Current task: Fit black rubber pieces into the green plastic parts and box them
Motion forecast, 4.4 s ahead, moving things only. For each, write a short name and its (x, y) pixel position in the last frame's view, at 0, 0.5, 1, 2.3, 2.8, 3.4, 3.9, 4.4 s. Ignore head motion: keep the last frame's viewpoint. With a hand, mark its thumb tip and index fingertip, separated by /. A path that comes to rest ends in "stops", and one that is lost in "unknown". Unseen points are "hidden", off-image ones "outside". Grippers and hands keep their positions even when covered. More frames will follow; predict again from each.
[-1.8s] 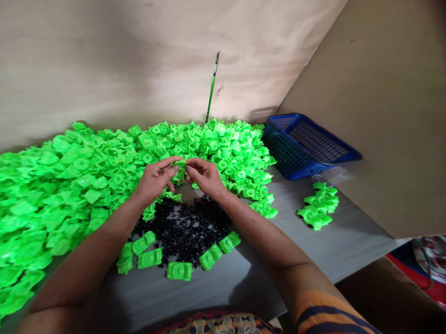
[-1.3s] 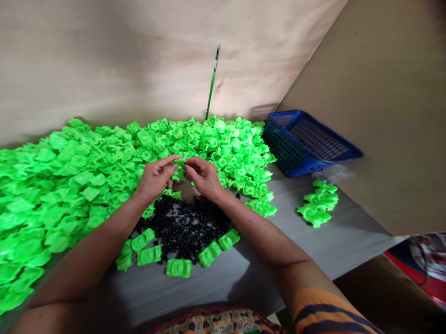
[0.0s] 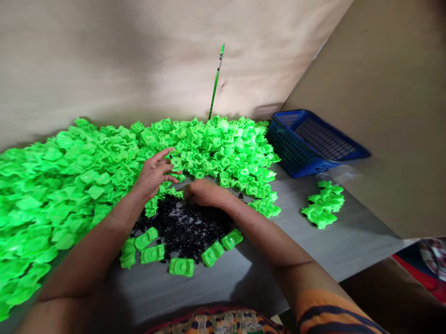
left hand: (176, 166)/(175, 148) (178, 166)/(176, 149) (179, 167)/(177, 149) (178, 167)/(177, 150) (174, 173)/(176, 147) (179, 175)/(181, 150) (184, 172)/(181, 149) (184, 170)/(180, 147)
right hand: (194, 196)/(190, 200) (189, 184)/(187, 188) (195, 184)/(188, 187) (190, 188)/(186, 190) (187, 172)/(188, 173) (180, 169)/(180, 170) (182, 168)/(182, 168) (183, 167)/(185, 168)

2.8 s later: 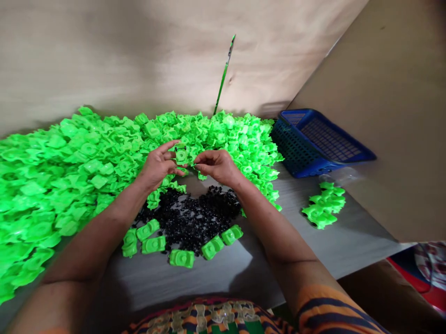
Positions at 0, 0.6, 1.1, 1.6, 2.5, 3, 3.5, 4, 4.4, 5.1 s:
left hand: (179, 166)/(182, 141) (185, 168)/(187, 144) (189, 166)/(187, 143) (189, 163)/(186, 141) (190, 165)/(186, 140) (192, 168)/(188, 140) (191, 166)/(187, 140) stops

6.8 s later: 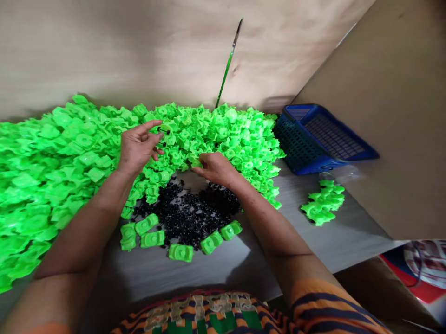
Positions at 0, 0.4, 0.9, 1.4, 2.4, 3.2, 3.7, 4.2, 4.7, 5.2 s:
green plastic part: (163, 133) (176, 148) (186, 161) (190, 176) stops
green plastic part: hidden (200, 158) (202, 144) (186, 141) (185, 151) (186, 150) (192, 152) (193, 152) (191, 150) (189, 149)
left hand: (168, 134)/(161, 121) (178, 151)/(179, 136) (187, 168)/(190, 153) (190, 147)/(192, 151) (188, 150)/(187, 139) (186, 164)/(183, 138) (194, 167)/(191, 142) (196, 166)/(192, 143) (194, 162)/(190, 140) (196, 161)/(189, 138)
right hand: (193, 169)/(199, 171) (195, 164)/(199, 166) (204, 150)/(206, 149) (192, 155)/(181, 153) (214, 184)/(206, 186) (191, 155)/(202, 163) (191, 156)/(200, 166) (193, 157)/(201, 167) (195, 157)/(197, 163) (194, 158)/(196, 164)

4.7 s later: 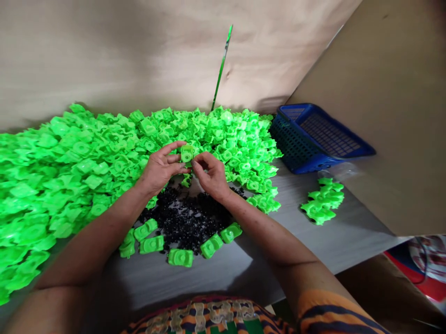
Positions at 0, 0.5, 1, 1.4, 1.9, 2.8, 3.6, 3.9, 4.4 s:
green plastic part: (187, 154) (186, 153) (185, 153) (185, 153) (177, 147) (194, 160) (191, 162) stops
left hand: (190, 165)/(186, 144) (192, 165)/(185, 142) (190, 165)/(185, 143) (190, 164)/(185, 143) (178, 156)/(174, 134) (197, 170)/(196, 151) (197, 163)/(193, 152) (197, 161)/(192, 151) (196, 157)/(190, 150)
right hand: (191, 161)/(193, 167) (190, 162)/(193, 167) (189, 163)/(192, 166) (189, 164)/(192, 168) (191, 190)/(187, 193) (197, 163)/(193, 163) stops

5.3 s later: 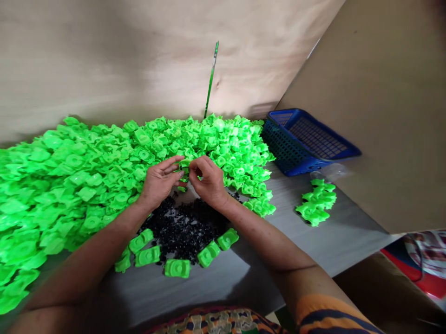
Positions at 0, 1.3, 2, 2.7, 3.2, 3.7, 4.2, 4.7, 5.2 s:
green plastic part: (180, 188) (180, 188) (180, 188) (180, 188) (180, 188) (180, 188) (180, 182) (189, 178) (186, 167)
green plastic part: (185, 168) (182, 168) (181, 169) (182, 168) (181, 170) (182, 172) (169, 163) stops
left hand: (192, 174)/(185, 158) (189, 166)/(182, 158) (187, 165)/(182, 160) (185, 167)/(181, 160) (185, 167)/(182, 160) (183, 165)/(180, 158) (175, 165)/(171, 148) (176, 167)/(172, 149) (179, 166)/(175, 151)
right hand: (192, 168)/(189, 173) (186, 166)/(190, 168) (186, 168)/(189, 171) (186, 169)/(191, 173) (182, 166)/(186, 161) (183, 165)/(183, 159) (178, 192)/(186, 185) (187, 183)/(188, 181) (184, 178)/(187, 175)

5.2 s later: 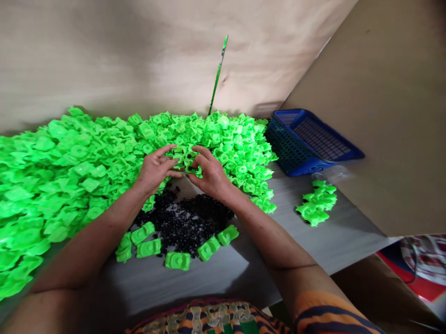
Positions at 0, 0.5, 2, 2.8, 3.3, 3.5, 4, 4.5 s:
green plastic part: (192, 161) (193, 163) (317, 187) (299, 183) stops
green plastic part: (179, 158) (181, 161) (307, 186) (293, 186) stops
green plastic part: hidden hidden hidden (221, 177) (179, 158) (172, 152) (175, 158) (174, 158)
left hand: (183, 161)/(179, 146) (185, 164)/(182, 149) (192, 174)/(191, 166) (183, 164)/(184, 161) (185, 153)/(184, 147) (180, 147)/(176, 141) (184, 156)/(178, 146) (185, 155)/(181, 147)
right hand: (187, 173)/(191, 171) (185, 175)/(184, 149) (303, 190)/(310, 178) (223, 181)/(219, 183) (183, 166)/(176, 168) (176, 166)/(169, 162) (207, 181)/(204, 182) (220, 184)/(215, 179)

